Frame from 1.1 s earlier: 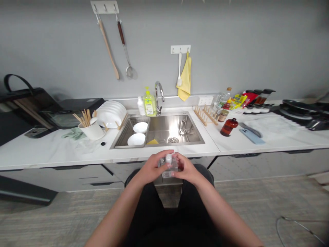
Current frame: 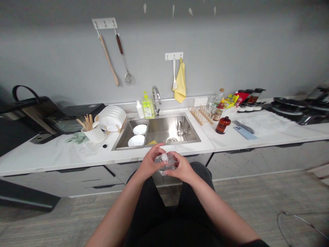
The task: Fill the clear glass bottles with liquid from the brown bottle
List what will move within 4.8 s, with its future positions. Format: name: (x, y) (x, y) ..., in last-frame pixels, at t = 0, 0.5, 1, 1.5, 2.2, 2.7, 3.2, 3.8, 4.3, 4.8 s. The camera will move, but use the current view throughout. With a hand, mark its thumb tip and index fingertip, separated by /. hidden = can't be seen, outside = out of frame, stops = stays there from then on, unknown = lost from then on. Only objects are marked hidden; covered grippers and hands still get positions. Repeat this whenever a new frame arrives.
white pump cap with tube: (164, 157) (166, 156) (165, 156) (160, 150) (157, 149) (138, 158) (100, 157) (103, 156) (105, 151) (105, 151)
left hand: (168, 163)/(165, 144) (167, 163)/(166, 145) (167, 161)/(164, 145) (165, 153)/(161, 144) (162, 152)/(157, 141) (140, 157)/(138, 153) (105, 151)/(101, 153) (111, 150)/(106, 149) (164, 167)/(160, 152) (164, 168)/(159, 156)
right hand: (162, 174)/(165, 156) (164, 173)/(166, 154) (163, 173)/(167, 156) (164, 173)/(167, 157) (164, 172)/(167, 157) (161, 171)/(164, 156) (161, 164)/(165, 152) (162, 163)/(166, 152) (161, 166)/(163, 151) (185, 147)/(186, 141)

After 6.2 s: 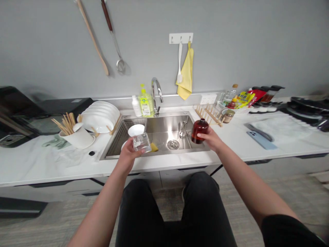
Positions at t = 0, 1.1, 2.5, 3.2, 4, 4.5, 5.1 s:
clear square glass bottle: (142, 143) (151, 119) (154, 121) stops
brown bottle: (199, 131) (167, 127) stops
left hand: (146, 150)/(139, 138) (153, 123)/(151, 115) (156, 125)/(154, 118) stops
right hand: (196, 135)/(196, 125) (164, 132)/(163, 123) (163, 132)/(162, 123) stops

